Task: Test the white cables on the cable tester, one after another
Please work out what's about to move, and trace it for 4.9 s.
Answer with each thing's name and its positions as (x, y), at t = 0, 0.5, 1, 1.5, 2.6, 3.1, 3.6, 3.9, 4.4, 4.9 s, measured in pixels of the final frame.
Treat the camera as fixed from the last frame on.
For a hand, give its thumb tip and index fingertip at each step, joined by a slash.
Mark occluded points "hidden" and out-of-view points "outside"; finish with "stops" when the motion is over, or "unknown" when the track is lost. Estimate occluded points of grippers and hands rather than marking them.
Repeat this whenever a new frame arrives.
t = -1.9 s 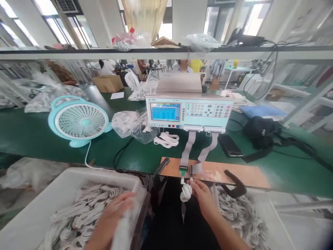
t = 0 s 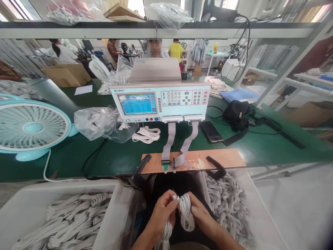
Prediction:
coiled white cable: (186, 212) (173, 223) (176, 193) (175, 191) (176, 191) (175, 188) (174, 187) (175, 199) hidden hidden
coiled white cable: (165, 235) (164, 241) (164, 218) (154, 214) (166, 211) (165, 198) (166, 210) (167, 217) (182, 225) (186, 212)
left hand: (178, 198)/(176, 203) (176, 193)/(173, 204) (171, 183)/(170, 178) (168, 188)/(169, 181) (167, 175)/(169, 183) (166, 173)/(168, 181) (166, 173)/(167, 178) (169, 177)/(173, 182) (170, 180)/(174, 185) (177, 204)/(177, 200)
right hand: (190, 205)/(185, 206) (177, 217)/(175, 216) (177, 179)/(175, 185) (175, 177)/(173, 181) (174, 175)/(173, 180) (175, 175)/(171, 178) (174, 173)/(172, 177) (173, 180)/(175, 187) (195, 214)/(193, 206) (180, 203)/(179, 203)

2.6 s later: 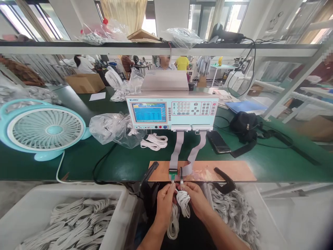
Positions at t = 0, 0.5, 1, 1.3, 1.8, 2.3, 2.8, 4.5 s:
coiled white cable: (184, 202) (182, 199) (182, 199) (183, 211) hidden hidden hidden hidden
coiled white cable: (173, 224) (172, 210) (174, 223) (175, 231) (190, 241) (194, 227) (182, 208) (178, 203)
left hand: (174, 184)/(176, 193) (174, 183)/(175, 191) (174, 182)/(174, 188) (177, 187)/(180, 192) (178, 190)/(181, 196) (185, 217)/(184, 213) (180, 197)/(177, 200) (175, 185)/(178, 187)
right hand: (183, 185)/(181, 190) (183, 185)/(178, 188) (182, 183)/(179, 187) (181, 190)/(183, 198) (203, 231)/(201, 221) (188, 216)/(186, 216) (184, 192)/(183, 197) (181, 184)/(181, 191)

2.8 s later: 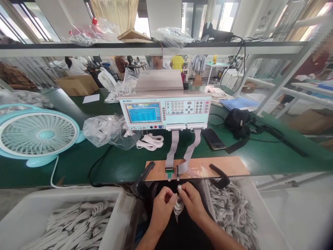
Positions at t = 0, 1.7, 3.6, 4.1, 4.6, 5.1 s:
coiled white cable: (178, 206) (175, 201) (171, 199) (174, 197) (188, 220) hidden
coiled white cable: hidden hidden outside (161, 219) (174, 221) (185, 218)
coiled white cable: hidden hidden outside (159, 225) (168, 233) (182, 238)
left hand: (177, 195)/(174, 198) (171, 184)/(175, 185) outside (169, 182)/(170, 185) (177, 198)/(177, 203) (179, 203)/(180, 201)
right hand: (180, 190)/(179, 195) (177, 182)/(177, 189) (175, 183)/(175, 188) (177, 184)/(180, 192) (187, 198)/(191, 207) (189, 212)/(186, 214)

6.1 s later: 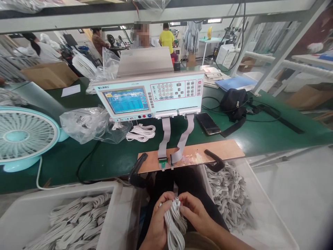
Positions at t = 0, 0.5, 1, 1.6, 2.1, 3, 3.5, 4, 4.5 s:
coiled white cable: (180, 217) (186, 215) (181, 209) (176, 190) (174, 188) (167, 186) (168, 186) (168, 183) (172, 193)
coiled white cable: (173, 233) (166, 233) (165, 224) (164, 214) (161, 211) (160, 207) (160, 206) hidden hidden
left hand: (173, 200)/(171, 201) (175, 201)/(177, 204) (180, 214)/(188, 210) (171, 181)/(171, 184) (169, 180)/(170, 184) (164, 174)/(165, 181) (164, 173)/(167, 179) (164, 170)/(163, 180) (170, 177)/(168, 186)
right hand: (180, 208)/(178, 204) (183, 200)/(183, 202) (177, 193)/(176, 194) (172, 174)/(174, 181) (170, 173)/(172, 179) (170, 171)/(167, 174) (170, 172)/(168, 177) (170, 173)/(169, 178) (171, 179)/(174, 185)

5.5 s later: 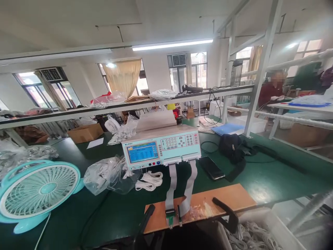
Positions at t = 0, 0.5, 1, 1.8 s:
coiled white cable: hidden hidden outside (183, 249)

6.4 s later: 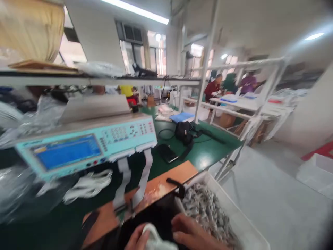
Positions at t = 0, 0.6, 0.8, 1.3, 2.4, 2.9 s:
coiled white cable: (162, 243) outside outside outside (133, 243) (131, 243)
coiled white cable: (151, 238) outside outside outside outside outside
left hand: (152, 228)/(153, 226) outside outside outside (121, 236)/(126, 249) (122, 228)/(124, 243)
right hand: (179, 235)/(175, 227) outside/(146, 244) outside outside (131, 220)/(135, 227) (130, 220)/(133, 228)

